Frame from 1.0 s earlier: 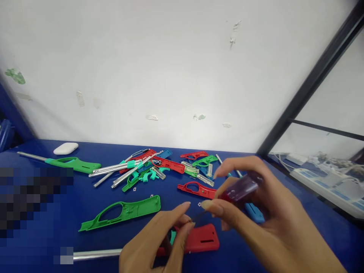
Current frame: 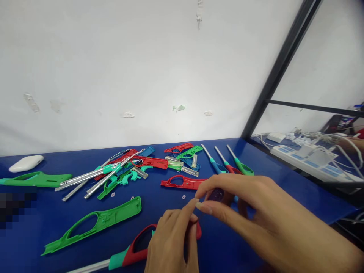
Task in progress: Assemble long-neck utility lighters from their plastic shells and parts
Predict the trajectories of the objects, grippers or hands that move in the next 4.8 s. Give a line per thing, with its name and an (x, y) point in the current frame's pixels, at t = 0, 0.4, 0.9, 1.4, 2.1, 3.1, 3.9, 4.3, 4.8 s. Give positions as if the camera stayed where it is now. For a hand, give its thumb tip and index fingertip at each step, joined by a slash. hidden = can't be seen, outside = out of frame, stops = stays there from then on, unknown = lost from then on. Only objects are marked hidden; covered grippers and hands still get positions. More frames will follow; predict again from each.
purple-handled screwdriver: (213, 199) (208, 205) (200, 205) (199, 198) (201, 205) (196, 199) (195, 203) (197, 206) (197, 202)
assembled red utility lighter: (139, 247) (136, 247) (133, 251) stops
left hand: (186, 225)/(198, 200) (189, 222)/(199, 219) (185, 225)/(195, 216) (185, 223)/(196, 216) (188, 226)/(199, 221) (188, 223)/(197, 216) (187, 224)/(198, 219) stops
right hand: (203, 198)/(193, 200) (206, 194)/(186, 188) (195, 205)/(192, 210) (190, 195)/(191, 201) (198, 200)/(183, 197) (233, 158)/(213, 138) (193, 194)/(188, 160) (191, 196)/(192, 169) (191, 198)/(192, 169)

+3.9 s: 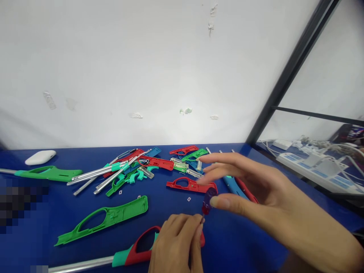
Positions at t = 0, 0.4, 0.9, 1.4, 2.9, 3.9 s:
right hand: (205, 195)/(200, 162) (203, 197)/(204, 171) (203, 199)/(203, 171) (204, 204)/(200, 179) (200, 203)/(197, 192) (217, 198)/(197, 201)

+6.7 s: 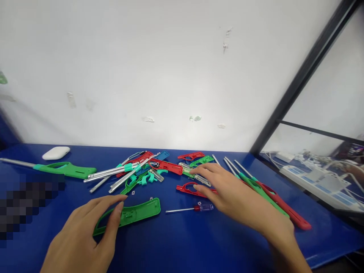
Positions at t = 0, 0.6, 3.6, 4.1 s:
red lighter shell half: (168, 166) (174, 166) hidden (171, 241)
right hand: (198, 187)/(190, 175) (179, 172)/(178, 161) (154, 167)/(153, 159) (142, 172)/(139, 163)

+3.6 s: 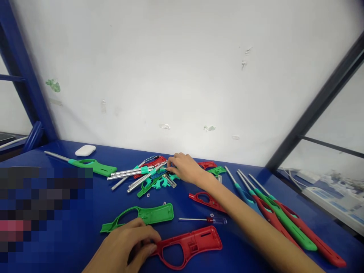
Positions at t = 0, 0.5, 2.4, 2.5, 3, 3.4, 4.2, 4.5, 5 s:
red lighter shell half: hidden (186, 247) (182, 248) (182, 248) (182, 248) (182, 248) (174, 253) (174, 250) (184, 241)
metal nozzle tube with teal collar and wires: (147, 176) (146, 177) (157, 233) (155, 232) (139, 242) (134, 252) (135, 247) (133, 248) (132, 248)
right hand: (167, 171)/(167, 163) (157, 174)/(154, 166) (185, 217)/(170, 224) (179, 224)/(164, 227) (171, 233)/(170, 234) (165, 246)/(165, 251) (170, 241)/(164, 247) (170, 240)/(161, 245) (183, 230)/(175, 222)

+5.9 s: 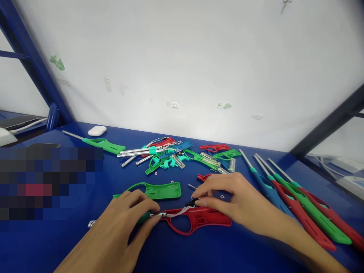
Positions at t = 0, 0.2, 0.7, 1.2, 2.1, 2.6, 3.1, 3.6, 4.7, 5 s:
red lighter shell half: (198, 218) (198, 219) (196, 218) (193, 219) (193, 221) (193, 228) (199, 240) (183, 226) (194, 227) (195, 226)
metal nozzle tube with teal collar and wires: (143, 218) (141, 219) (140, 219) (140, 220) (142, 218) (152, 219) (105, 224) (139, 220) (139, 219) (136, 218)
left hand: (154, 214)/(160, 209) (167, 212)/(175, 210) (170, 209)/(183, 213) (170, 208)/(182, 212) (145, 186)/(149, 181) (160, 175)/(163, 171) (263, 144)/(250, 128) (170, 170)/(168, 159) (180, 188)/(195, 186) (185, 199)/(194, 194)
right hand: (195, 202)/(191, 202) (195, 202)/(194, 203) (195, 205)/(196, 211) (198, 219)/(196, 220) (199, 221)/(196, 223) (197, 225)/(194, 223) (197, 231)/(195, 224) (198, 224)/(194, 221) (195, 222)/(193, 218) (198, 222)/(201, 220)

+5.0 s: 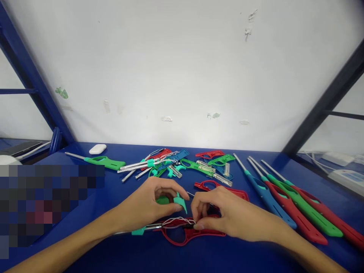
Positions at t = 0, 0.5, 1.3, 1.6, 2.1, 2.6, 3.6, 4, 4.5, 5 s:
metal nozzle tube with teal collar and wires: (138, 230) (139, 231) (142, 227) (139, 228) (131, 231) (128, 235) (125, 242) (122, 246) (121, 249) (119, 252)
teal plastic trigger: (180, 201) (180, 198) (177, 202) (174, 223) (175, 222) (176, 227) (177, 234) stops
left hand: (181, 207)/(190, 202) (183, 202)/(183, 201) (181, 197)/(179, 198) (172, 213)/(175, 211) (172, 224)/(173, 211) (169, 224)/(175, 224) (166, 242)/(176, 245) (171, 229)/(171, 236) (163, 231)/(176, 231) (164, 229)/(174, 234)
right hand: (195, 228)/(198, 227) (195, 227)/(197, 226) (191, 218)/(195, 216) (189, 219)/(196, 216) (188, 225)/(194, 217) (185, 229)/(193, 220) (190, 241)/(194, 225) (187, 233)/(193, 231) (187, 237)/(191, 239) (188, 237)/(190, 240)

